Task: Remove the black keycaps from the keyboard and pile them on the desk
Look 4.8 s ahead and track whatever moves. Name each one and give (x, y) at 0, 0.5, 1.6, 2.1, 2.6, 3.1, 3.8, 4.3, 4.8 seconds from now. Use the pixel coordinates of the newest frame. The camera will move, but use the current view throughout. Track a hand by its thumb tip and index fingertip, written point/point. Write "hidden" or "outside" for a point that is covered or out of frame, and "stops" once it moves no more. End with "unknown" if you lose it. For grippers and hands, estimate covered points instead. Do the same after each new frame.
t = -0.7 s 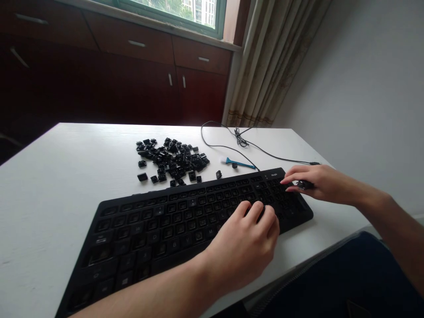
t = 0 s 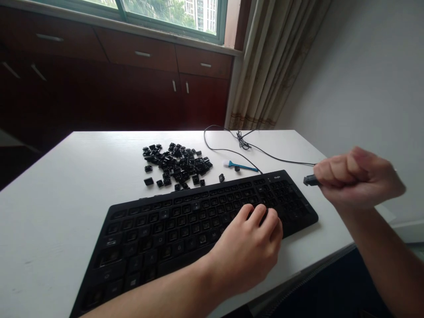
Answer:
black handheld tool: (313, 180) (329, 169) (216, 170) (207, 170) (197, 167) (191, 164) (190, 166) (191, 169) (191, 171)
left hand: (276, 244)/(279, 220) (280, 245)/(278, 222) (169, 181)/(168, 177) (165, 179)/(170, 177) (164, 179)/(171, 175) (167, 180)/(173, 173) (167, 182)/(173, 178) (166, 181)/(173, 179) (167, 179)/(170, 174)
right hand: (337, 155)/(350, 180) (311, 156)/(327, 181) (206, 177)/(203, 170) (198, 177)/(194, 166) (186, 173)/(190, 169) (185, 172)/(192, 169) (185, 175)/(192, 171) (184, 176)/(186, 173) (182, 176)/(187, 174)

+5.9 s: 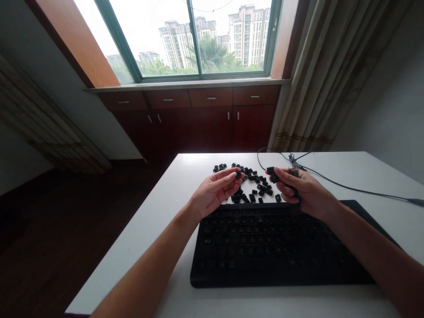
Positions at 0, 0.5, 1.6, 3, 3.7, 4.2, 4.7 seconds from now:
black handheld tool: (293, 182) (292, 189) (289, 197) (289, 200) (292, 182) (288, 192) (284, 205)
small black keycap: (238, 174) (241, 176) (218, 184) hidden hidden hidden hidden
small black keycap: (270, 170) (274, 169) (268, 176) (271, 181) hidden hidden hidden
left hand: (234, 176)/(239, 170) (239, 179)/(242, 170) (224, 188)/(225, 183) (236, 174)/(238, 169) (237, 176)/(239, 173) (259, 199)/(256, 196) (266, 211)/(265, 202)
right hand: (276, 171)/(271, 178) (279, 168)/(271, 174) (273, 174)/(267, 182) (271, 177)/(267, 176) (279, 186)/(282, 186) (271, 197)/(267, 189) (268, 210)/(263, 202)

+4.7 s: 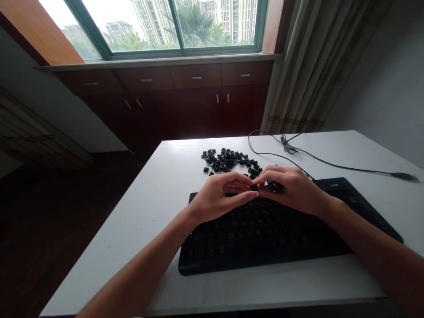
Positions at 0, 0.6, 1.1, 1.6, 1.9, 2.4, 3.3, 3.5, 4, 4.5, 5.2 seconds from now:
black handheld tool: (275, 187) (277, 193) (279, 194) (280, 194) (278, 193) (278, 194) (308, 171) (286, 177) (265, 184) (307, 150) (290, 170)
left hand: (255, 195)/(256, 186) (257, 209)/(262, 199) (258, 218)/(260, 200) (257, 214)/(258, 199) (256, 208)/(260, 200) (258, 206)/(259, 201) (257, 205)/(262, 193) (256, 205)/(262, 193) (241, 187)/(246, 183) (261, 214)/(263, 208) (250, 196)/(251, 196)
right hand: (258, 194)/(253, 186) (262, 202)/(257, 195) (264, 209)/(260, 201) (264, 206)/(261, 199) (264, 206)/(259, 198) (263, 207)/(259, 200) (281, 168)/(302, 187) (270, 163)/(296, 187) (245, 175)/(265, 198) (285, 159)/(292, 160) (277, 177)/(275, 172)

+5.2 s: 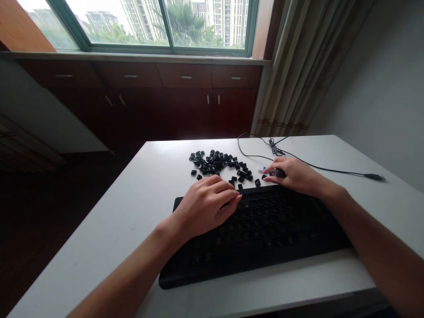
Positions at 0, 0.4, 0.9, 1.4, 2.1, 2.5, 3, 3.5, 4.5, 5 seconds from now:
black handheld tool: (278, 173) (293, 164) (295, 174) (346, 159) (355, 200) (357, 210) (357, 202) (357, 197) (376, 188) (356, 182)
small black keycap: (264, 177) (268, 167) (275, 160) (325, 146) (338, 194) hidden hidden hidden hidden hidden
left hand: (238, 200)/(239, 200) (243, 202)/(245, 203) (244, 204)/(249, 199) (241, 206)/(248, 202) (326, 221)/(324, 209) (329, 231)/(321, 219) (326, 228)/(320, 218) stops
right hand: (265, 180)/(263, 175) (273, 163)/(267, 167) (277, 158)/(268, 157) (324, 141)/(320, 142) (339, 203)/(328, 192) (342, 211)/(321, 198) (338, 205)/(329, 203) (336, 204)/(329, 199) (350, 194)/(354, 198) (379, 144)/(397, 177)

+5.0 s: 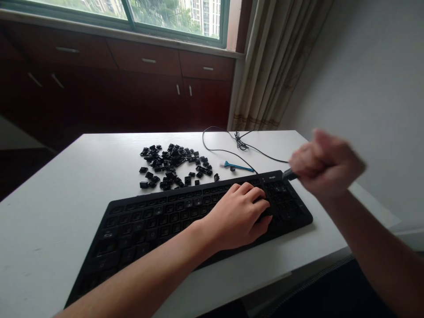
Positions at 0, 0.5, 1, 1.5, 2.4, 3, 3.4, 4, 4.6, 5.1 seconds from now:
black handheld tool: (293, 173) (305, 171) (265, 174) (195, 145) (189, 152) (183, 147) (174, 184) (176, 192) (197, 185) (194, 187)
wide black keycap: hidden hidden hidden hidden hidden hidden (145, 161) (137, 178) (148, 176) (132, 173)
small black keycap: hidden hidden hidden hidden hidden hidden (160, 172) (161, 188) (176, 169) (170, 174)
left hand: (273, 220)/(271, 210) (275, 227)/(270, 213) (133, 164)/(141, 158) (140, 180)/(153, 171) (139, 178)/(148, 177) (134, 170)/(143, 165) (154, 193)/(148, 165) (150, 187)/(158, 169) (155, 183)/(164, 170) (137, 174)/(142, 169)
right hand: (308, 136)/(323, 167) (281, 160)/(297, 184) (244, 179)/(255, 188) (187, 150)/(190, 148) (185, 159)/(187, 152) (169, 154)/(181, 153) (153, 157)/(165, 178) (158, 176)/(161, 192) (180, 166)/(173, 165) (174, 170)/(166, 168)

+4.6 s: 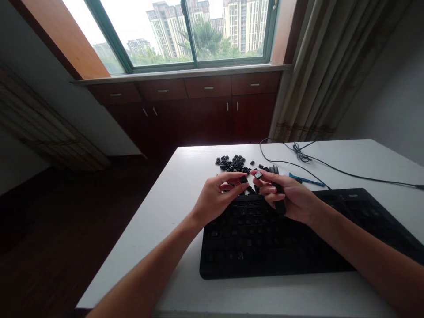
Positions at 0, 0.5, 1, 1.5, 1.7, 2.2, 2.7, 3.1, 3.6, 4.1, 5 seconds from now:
black handheld tool: (278, 191) (278, 192) (274, 194) (304, 196) (361, 216) outside outside outside outside outside outside
wide black keycap: (243, 179) (220, 175) (213, 180) stops
small black keycap: (258, 175) (256, 179) (250, 189) hidden hidden hidden hidden hidden hidden hidden hidden
left hand: (248, 185)/(248, 175) (223, 177)/(223, 173) (217, 184)/(215, 179) (267, 200)/(279, 188) (316, 227)/(342, 213) (378, 218)/(378, 216) (389, 214)/(379, 212) (402, 244)/(390, 227) (418, 264)/(387, 236) (409, 260)/(385, 238) (404, 257)/(382, 239)
right hand: (261, 173)/(255, 172) (259, 176)/(251, 174) (251, 187)/(245, 185) (284, 206)/(274, 198) (332, 219)/(321, 213) outside/(414, 211) (400, 221)/(385, 209) (412, 223)/(395, 215) (414, 229)/(391, 222) (411, 229)/(389, 223) outside

